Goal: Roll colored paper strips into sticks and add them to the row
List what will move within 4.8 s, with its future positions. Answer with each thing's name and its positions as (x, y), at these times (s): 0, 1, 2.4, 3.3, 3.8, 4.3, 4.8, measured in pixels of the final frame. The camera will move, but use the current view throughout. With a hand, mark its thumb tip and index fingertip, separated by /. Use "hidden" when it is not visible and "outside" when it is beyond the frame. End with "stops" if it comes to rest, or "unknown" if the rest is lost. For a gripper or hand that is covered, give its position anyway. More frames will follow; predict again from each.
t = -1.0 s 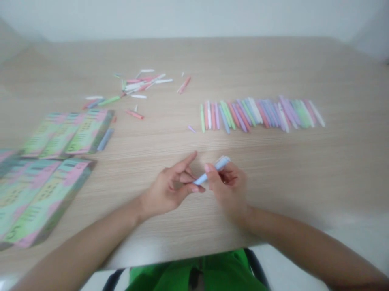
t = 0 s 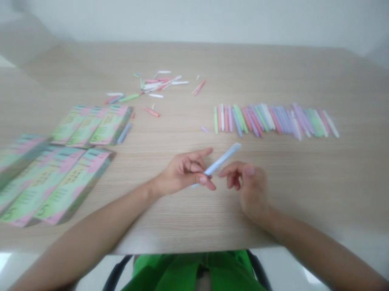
light blue pen: (219, 163) (226, 170) (226, 164) (220, 161) (251, 142) (326, 145) (226, 163)
left hand: (210, 180)/(215, 153) (208, 181)/(215, 149) (214, 180)/(210, 178) (210, 171)/(209, 178) (225, 159)/(223, 145) (195, 143)/(195, 143) (198, 148)/(202, 146)
right hand: (246, 164)/(220, 174) (224, 180)/(215, 178) (214, 164)/(220, 173) (218, 160)/(217, 169) (255, 140)/(244, 145) (333, 130)/(324, 137) (223, 154)/(229, 162)

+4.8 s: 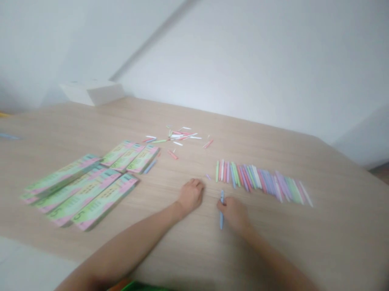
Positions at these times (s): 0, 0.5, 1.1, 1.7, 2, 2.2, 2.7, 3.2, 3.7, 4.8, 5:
light blue pen: (222, 209) (231, 179) (229, 176) (227, 173) stops
pink pen barrel: (173, 155) (173, 155) (173, 155) (175, 156) (182, 160) (187, 162) (205, 171) (211, 182) (203, 186) (168, 153) (172, 156)
left hand: (201, 191)/(204, 190) (200, 191)/(205, 190) (200, 191)/(204, 189) (170, 158)/(175, 155) (175, 159)/(177, 159) (176, 157)/(177, 158) (202, 181)/(203, 175) (167, 135)/(173, 134) (190, 144)/(190, 146) (150, 200)/(155, 200) (150, 200)/(155, 200)
right hand: (220, 201)/(224, 209) (229, 172)/(235, 176) (218, 169)/(223, 174) (194, 185)/(197, 189) (191, 192)/(193, 195) (190, 194)/(191, 197) (201, 174)/(199, 171) (208, 180)/(207, 187) (202, 184)/(201, 188) (168, 155)/(167, 152) (160, 156)/(157, 153)

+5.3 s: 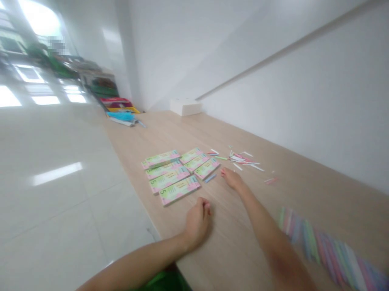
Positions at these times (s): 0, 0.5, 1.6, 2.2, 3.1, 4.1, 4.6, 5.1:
pink pen barrel: (237, 183) (249, 197) (268, 223) (262, 225) (267, 231) (262, 233) (246, 226) (250, 225)
left hand: (206, 204)/(208, 210) (229, 187)/(225, 190) (255, 214)/(257, 221) (255, 213)/(256, 220) (253, 219)/(256, 212) (250, 210)/(247, 213) (241, 205)/(241, 210) (237, 201)/(240, 209)
right hand: (222, 175)/(221, 175) (244, 195)/(246, 200) (261, 213)/(259, 222) (255, 212)/(255, 221) (257, 221)/(258, 223) (256, 218)/(248, 218) (242, 217)/(240, 216) (249, 217)/(243, 216)

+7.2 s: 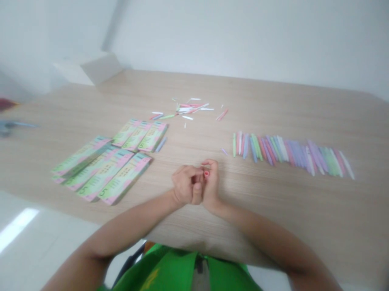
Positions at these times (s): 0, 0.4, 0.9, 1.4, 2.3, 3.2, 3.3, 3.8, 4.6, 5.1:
pink pen barrel: (206, 174) (211, 204) (205, 221) (229, 159) (223, 162) (221, 159) (219, 162) (224, 154) hidden hidden
white pen refill: (219, 116) (219, 116) (219, 116) (219, 116) (219, 116) (218, 116) (218, 116) (218, 116) (205, 141) (196, 150)
left hand: (199, 185)/(204, 173) (180, 156)/(185, 155) (183, 147)/(186, 145) (202, 160)/(204, 160) (205, 162)/(208, 161) (218, 116)/(214, 116) (219, 117)/(215, 115) (221, 119)/(218, 116) (211, 149)/(219, 153) (205, 157)/(216, 155)
right hand: (196, 171)/(202, 166) (200, 198)/(201, 190) (207, 221)/(195, 215) (228, 149)/(224, 150) (223, 152)/(220, 163) (220, 158)/(218, 164) (218, 160)/(217, 166) (226, 152)/(219, 162) (211, 157)/(198, 163) (206, 162)/(195, 173)

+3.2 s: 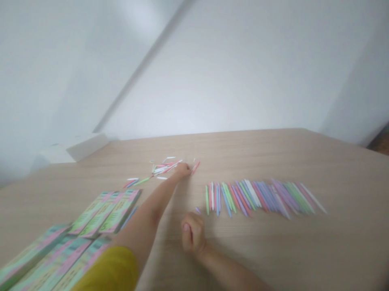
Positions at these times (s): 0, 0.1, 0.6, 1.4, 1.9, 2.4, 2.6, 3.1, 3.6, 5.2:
pink pen barrel: (185, 227) (183, 233) (187, 220) hidden hidden hidden hidden (162, 253) (167, 243) hidden
white pen refill: (189, 171) (189, 171) (188, 172) (163, 212) (150, 227) (163, 225) (157, 243) hidden hidden (196, 214)
left hand: (190, 171)/(187, 170) (191, 171)/(188, 170) (192, 174)/(190, 171) (168, 221)/(180, 222) (158, 236)/(174, 227) (164, 242)/(178, 233) (158, 256)/(173, 230) (144, 257)/(162, 262) (157, 246)/(173, 238) (158, 176)/(156, 173)
right hand: (183, 227)/(183, 235) (181, 230)/(182, 239) (188, 218)/(185, 232) (173, 228)/(163, 238) (167, 238)/(157, 256) (171, 239)/(161, 251) (173, 241)/(161, 257) (167, 251)/(154, 272) (169, 239)/(160, 257) (193, 209)/(192, 229)

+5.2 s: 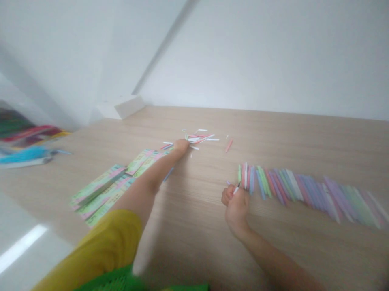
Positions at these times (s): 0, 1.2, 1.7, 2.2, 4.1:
pink pen barrel: hidden hidden hidden (215, 205) (237, 196)
white pen refill: (236, 189) (201, 202) (203, 205) (203, 208) (239, 195)
left hand: (192, 146)/(190, 143) (197, 197)/(196, 197) (195, 199)/(194, 202) (193, 203)/(193, 206) (198, 140)/(196, 136)
right hand: (235, 185)/(231, 201) (211, 196)/(212, 205) (212, 199)/(214, 207) (212, 200)/(214, 210) (246, 189)/(235, 201)

